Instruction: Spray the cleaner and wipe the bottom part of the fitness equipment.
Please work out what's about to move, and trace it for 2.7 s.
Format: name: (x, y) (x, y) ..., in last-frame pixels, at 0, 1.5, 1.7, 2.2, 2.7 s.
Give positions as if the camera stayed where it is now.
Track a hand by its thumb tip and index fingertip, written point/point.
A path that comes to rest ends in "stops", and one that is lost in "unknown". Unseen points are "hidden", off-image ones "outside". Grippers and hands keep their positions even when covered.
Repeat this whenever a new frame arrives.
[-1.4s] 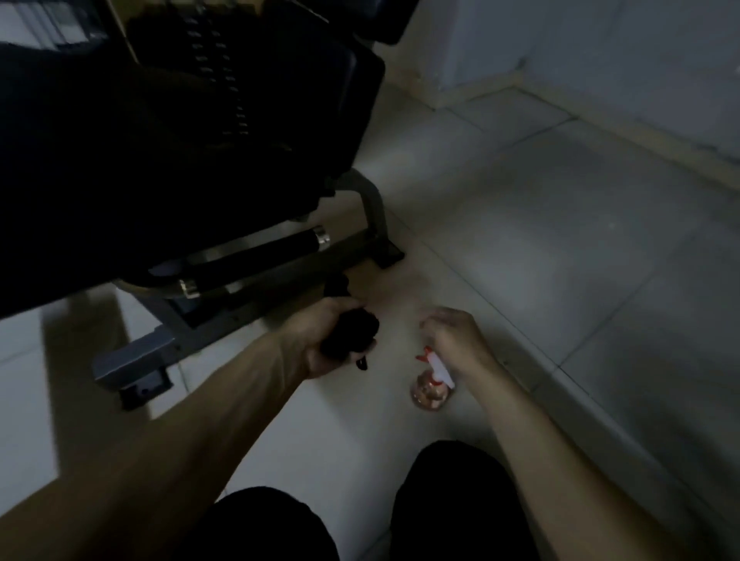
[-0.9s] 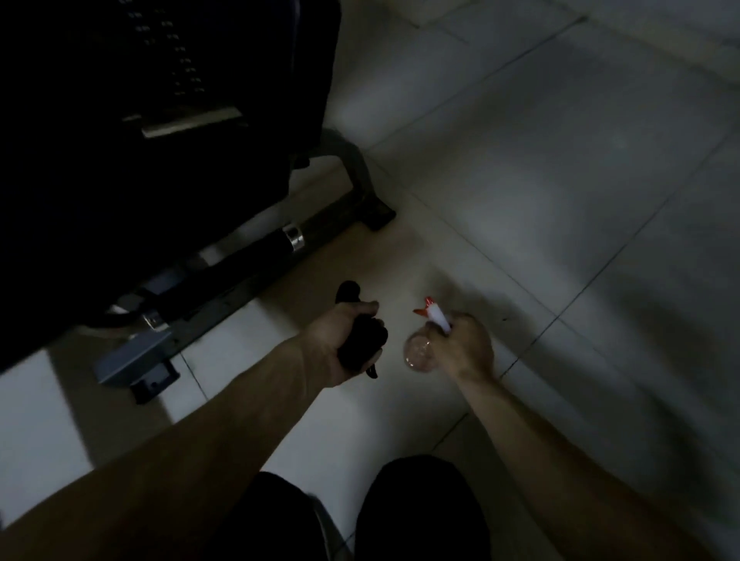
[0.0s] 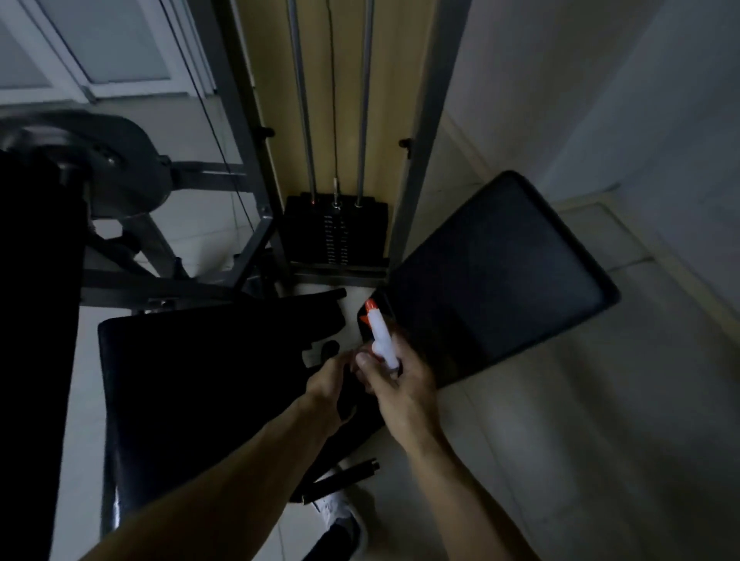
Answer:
clear spray bottle with white and orange trigger: (379, 345) (333, 268) (335, 272) (363, 273) (268, 227)
black cleaning cloth: (347, 387) (304, 289) (269, 270) (286, 279) (237, 265)
left hand: (357, 362)/(371, 374) (309, 285)/(305, 291) (276, 266)/(276, 276) (293, 275)/(289, 280) (249, 263)/(250, 267)
right hand: (361, 358)/(371, 337) (326, 276)/(321, 279) (327, 280)/(323, 284) (354, 282)/(356, 285) (268, 233)/(268, 223)

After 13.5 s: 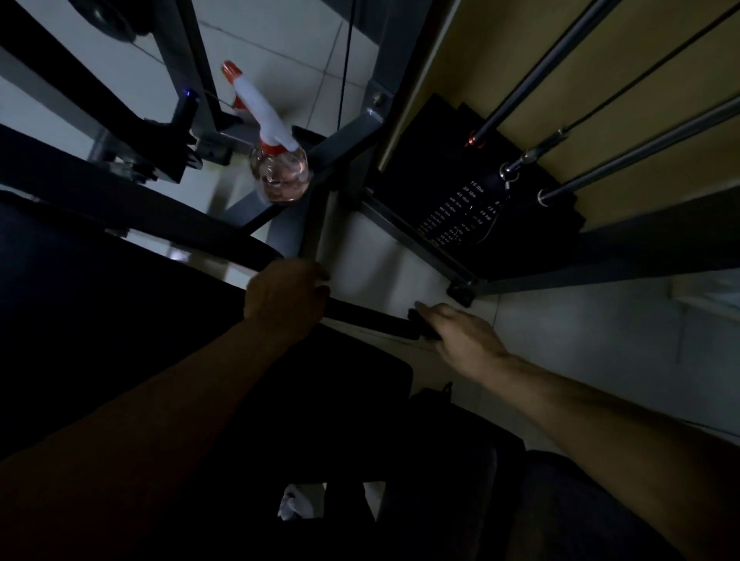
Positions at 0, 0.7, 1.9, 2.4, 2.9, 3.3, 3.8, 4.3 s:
clear spray bottle with white and orange trigger: (274, 150) (274, 150) (544, 275) (517, 273) (482, 279) (480, 282) (505, 265) (483, 296)
black cleaning cloth: (423, 326) (271, 265) (454, 249) (438, 282) (423, 294) (407, 286) (374, 308) (360, 302)
metal weight selector pin with black knob: hidden hidden hidden (457, 236) (426, 228) (419, 245) (424, 249) (391, 234)
left hand: (320, 285)/(317, 285) (253, 219)/(261, 238) (471, 203)/(461, 227) (454, 257)/(449, 265) (444, 252)/(444, 261) (424, 231)/(432, 262) (403, 276)/(407, 279) (385, 266)/(381, 269)
right hand: (428, 334)/(409, 300) (299, 242)/(282, 231) (534, 265)/(531, 238) (500, 253)/(501, 238) (454, 246)/(460, 230) (451, 258)/(460, 235) (488, 228)/(490, 219) (451, 248)/(456, 262)

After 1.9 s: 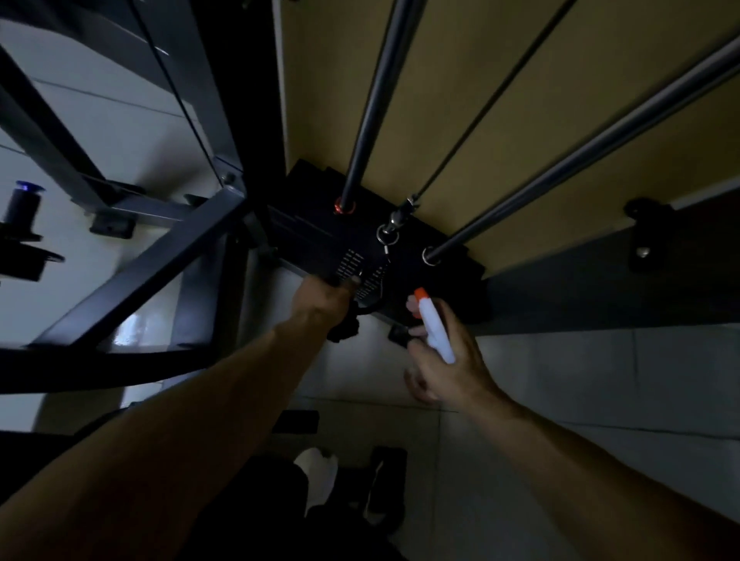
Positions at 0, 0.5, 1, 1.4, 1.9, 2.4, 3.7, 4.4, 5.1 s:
clear spray bottle with white and orange trigger: (432, 349) (402, 351) (354, 372) (350, 377) (376, 353) (355, 394) (131, 206) (147, 211) (147, 211)
black cleaning cloth: (343, 324) (333, 362) (294, 395) (272, 390) (236, 423) (220, 417) (155, 383) (201, 394) (320, 326)
metal weight selector pin with black knob: hidden (348, 307) (285, 321) (277, 343) (291, 341) (252, 329) (185, 309) (210, 310) (267, 351)
left hand: (353, 272)/(349, 297) (347, 331)/(344, 340) (311, 343)/(320, 350) (279, 327)/(305, 353) (269, 377)/(275, 379) (248, 367)/(245, 371) (181, 341)/(164, 347) (214, 346)/(212, 355) (247, 383)/(248, 393)
right hand: (417, 342)/(413, 309) (376, 335)/(380, 314) (311, 342)/(320, 319) (310, 356)/(316, 329) (343, 319)/(350, 304) (298, 352)/(318, 359) (95, 191)/(115, 185) (204, 332)/(236, 335) (322, 337)/(323, 304)

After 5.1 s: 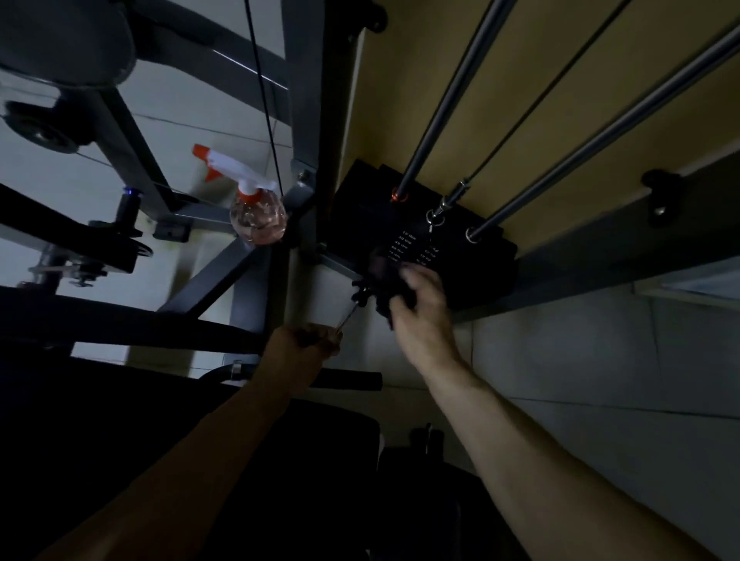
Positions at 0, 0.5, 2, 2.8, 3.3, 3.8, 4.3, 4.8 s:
black cleaning cloth: (391, 289) (359, 313) (380, 320) (371, 317) (380, 314) (378, 286) (388, 302) (397, 317)
metal weight selector pin with black knob: (351, 309) hidden (361, 298) (358, 290) (356, 284) (348, 281) (342, 287) (352, 268)
left hand: (336, 336)/(339, 342) (357, 311)/(357, 344) (348, 303)/(355, 324) (348, 305)/(343, 310) (350, 293)/(350, 311) (344, 285)/(342, 296) (341, 291)/(342, 293) (341, 268)/(345, 278)
right hand: (393, 297)/(392, 271) (363, 293)/(353, 281) (387, 291)/(370, 295) (374, 289)/(357, 290) (379, 289)/(374, 279) (386, 275)/(375, 251) (364, 299)/(345, 271) (399, 311)/(385, 300)

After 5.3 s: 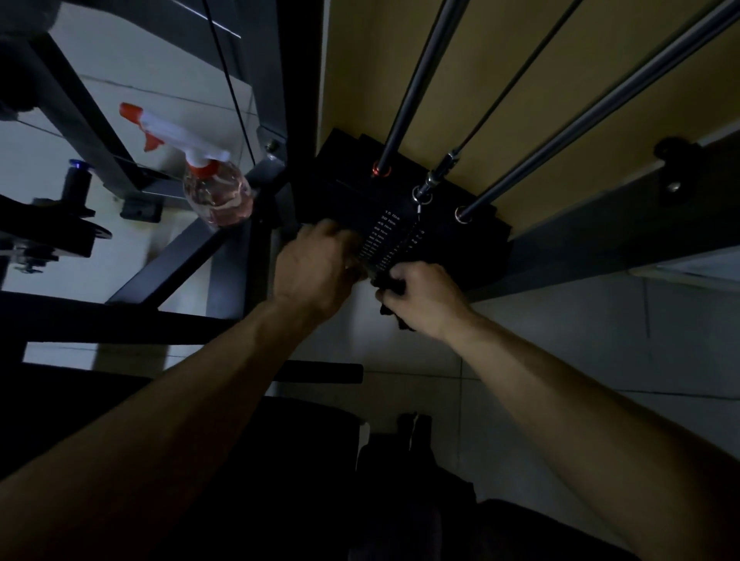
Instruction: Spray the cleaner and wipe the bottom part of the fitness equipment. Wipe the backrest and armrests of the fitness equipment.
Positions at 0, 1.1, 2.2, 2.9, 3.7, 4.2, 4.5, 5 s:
clear spray bottle with white and orange trigger: (206, 174) (206, 174) (178, 220) hidden hidden hidden hidden hidden
black cleaning cloth: (391, 295) (387, 302) (122, 312) hidden hidden hidden hidden hidden
left hand: (364, 265)/(358, 237) (328, 271)/(325, 269) (123, 273)/(126, 279) unknown
right hand: (380, 290)/(389, 297) (381, 253)/(396, 267) (176, 191)/(201, 213) unknown

